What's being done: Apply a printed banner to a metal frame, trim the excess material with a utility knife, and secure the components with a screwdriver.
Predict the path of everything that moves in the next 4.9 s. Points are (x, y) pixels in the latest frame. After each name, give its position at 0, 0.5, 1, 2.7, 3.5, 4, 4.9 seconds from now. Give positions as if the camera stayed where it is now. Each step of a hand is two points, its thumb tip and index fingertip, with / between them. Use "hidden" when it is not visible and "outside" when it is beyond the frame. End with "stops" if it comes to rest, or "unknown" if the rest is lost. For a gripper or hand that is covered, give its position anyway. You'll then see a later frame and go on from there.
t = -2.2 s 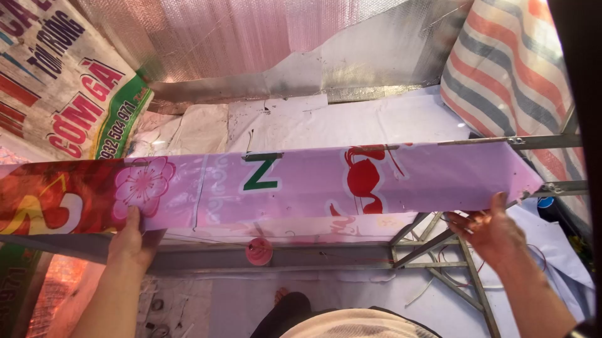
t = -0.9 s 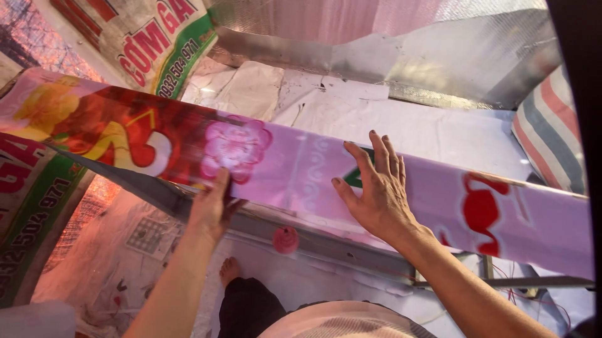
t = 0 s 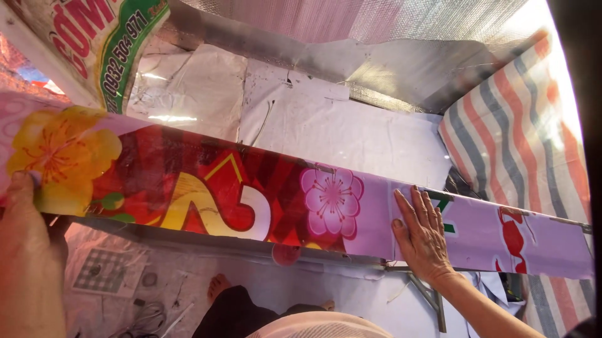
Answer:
long purple and red floral banner strip: (332, 204) (332, 205) (331, 203) (322, 201) (331, 200) (343, 201) (350, 203)
left hand: (24, 173)/(29, 174) (28, 179)/(33, 166) (12, 181)/(14, 157) outside/(31, 102) (162, 151)/(151, 109) (332, 187)/(317, 141) (353, 212)/(342, 173)
right hand: (398, 222)/(398, 193) (397, 221)/(400, 193) (398, 225)/(400, 196) (378, 221)/(383, 194) (377, 201)/(392, 177) (381, 204)/(396, 179) (405, 203)/(413, 178)

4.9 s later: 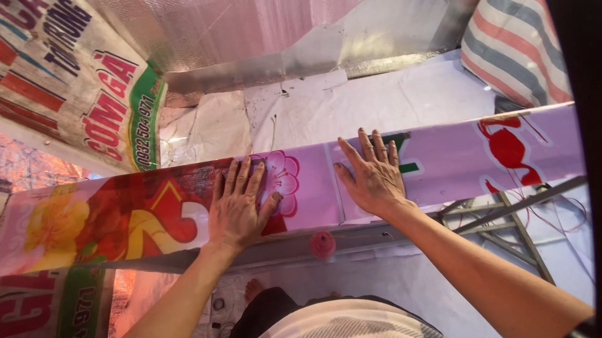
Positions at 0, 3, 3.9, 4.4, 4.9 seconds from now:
long purple and red floral banner strip: (277, 188) (237, 177) (255, 180) (265, 187) (264, 185)
right hand: (336, 168)/(340, 141) (225, 210)/(241, 170) (254, 215)/(260, 175) (429, 173)/(425, 190) (426, 179)/(426, 181)

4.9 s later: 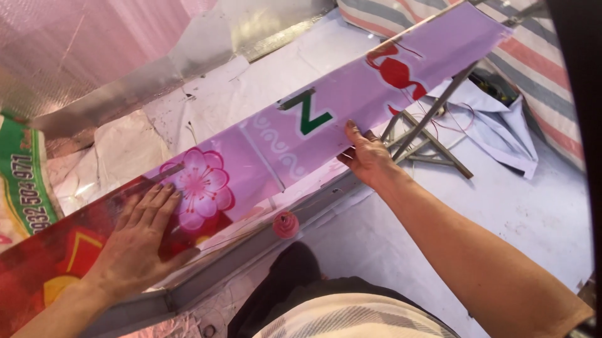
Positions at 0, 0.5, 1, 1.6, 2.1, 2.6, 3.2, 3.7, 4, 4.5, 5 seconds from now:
long purple and red floral banner strip: (198, 188) (210, 169) (325, 104) (375, 88) (404, 60) (410, 58) (423, 47) (390, 83) (405, 71) (388, 82) (358, 87)
left hand: (199, 251)/(179, 192) (358, 153)/(359, 84) (364, 141)/(367, 79) (353, 154)/(368, 81) (376, 102)/(370, 86) (438, 78)/(429, 40) (450, 62)/(435, 42) (408, 42)/(386, 48) (411, 41)/(389, 39) (414, 41)/(387, 41) (420, 44)/(387, 41)
right hand: (348, 121)/(350, 125) (351, 124)/(347, 132) (491, 45)/(459, 68) (475, 39)/(468, 46) (476, 37)/(470, 41) (473, 44)/(471, 52) (477, 43)/(467, 62) (459, 70)/(447, 84) (480, 38)/(459, 55) (489, 42)/(468, 56) (502, 32)/(484, 51)

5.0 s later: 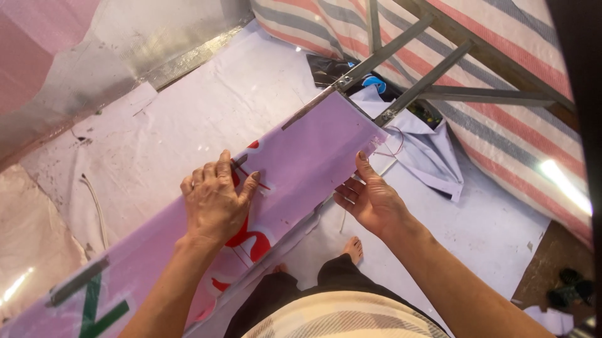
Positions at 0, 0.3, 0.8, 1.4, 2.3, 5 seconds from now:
long purple and red floral banner strip: (160, 263) (105, 312) (103, 309) outside outside hidden
left hand: (258, 174)/(227, 157) (261, 176)/(228, 156) (254, 173)/(229, 161) (228, 234)/(180, 200) outside outside
right hand: (361, 153)/(348, 166) (349, 152)/(342, 167) (378, 152)/(378, 157) (280, 236)/(269, 200) (286, 250)/(265, 215) outside

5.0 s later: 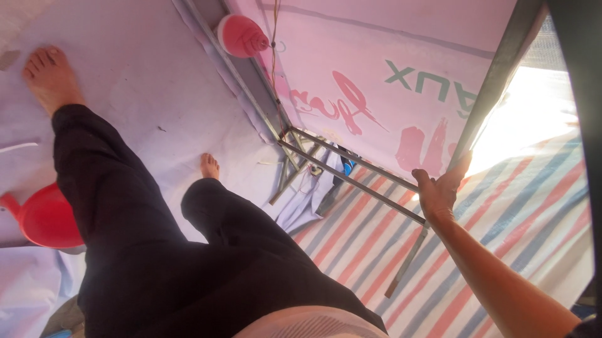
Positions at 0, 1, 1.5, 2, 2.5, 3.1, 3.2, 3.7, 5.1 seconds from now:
long purple and red floral banner strip: hidden (598, 2) (530, 3) (534, 2) (514, 7) outside outside outside outside
right hand: (414, 169)/(468, 151) (420, 165)/(470, 152) (416, 167)/(475, 155) (412, 164)/(469, 152) (419, 166)/(432, 151) unknown

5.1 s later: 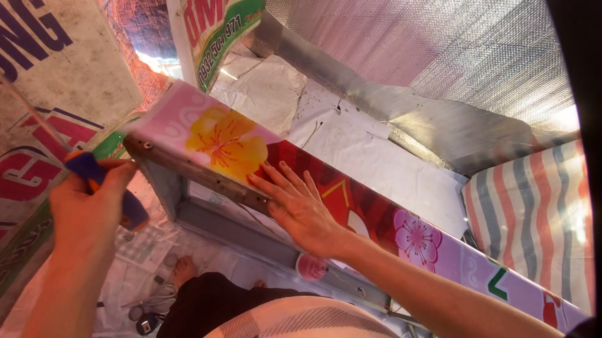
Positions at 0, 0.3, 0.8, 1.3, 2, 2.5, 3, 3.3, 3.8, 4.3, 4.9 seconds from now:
long purple and red floral banner strip: (418, 240) (415, 247) (413, 249) (410, 246) (408, 244) (410, 243) (411, 244) (410, 243) (409, 242) (407, 259) (398, 261)
screwdriver with blue and orange handle: (75, 160) (108, 163) (128, 126) (118, 112) (113, 111) (105, 142) (132, 159) (135, 166) (134, 169) (146, 161) (61, 156)
left hand: (130, 163)/(124, 166) (152, 155)/(140, 183) (175, 142)/(169, 151) (168, 131)/(160, 139) (165, 131)/(154, 139) (153, 155)/(150, 162) (194, 160)/(175, 176) (199, 159)/(182, 174) (193, 165)/(180, 176) (201, 162)/(186, 178) (201, 172)/(183, 178)
right hand: (267, 203)/(250, 176) (259, 216)/(248, 179) (259, 211)/(243, 183) (245, 197)/(227, 174) (242, 190)/(222, 179) (239, 198)/(212, 178) (237, 201)/(210, 186) (235, 201)/(209, 186) (229, 209)/(209, 187) (142, 145)/(140, 137) (51, 165)/(52, 168)

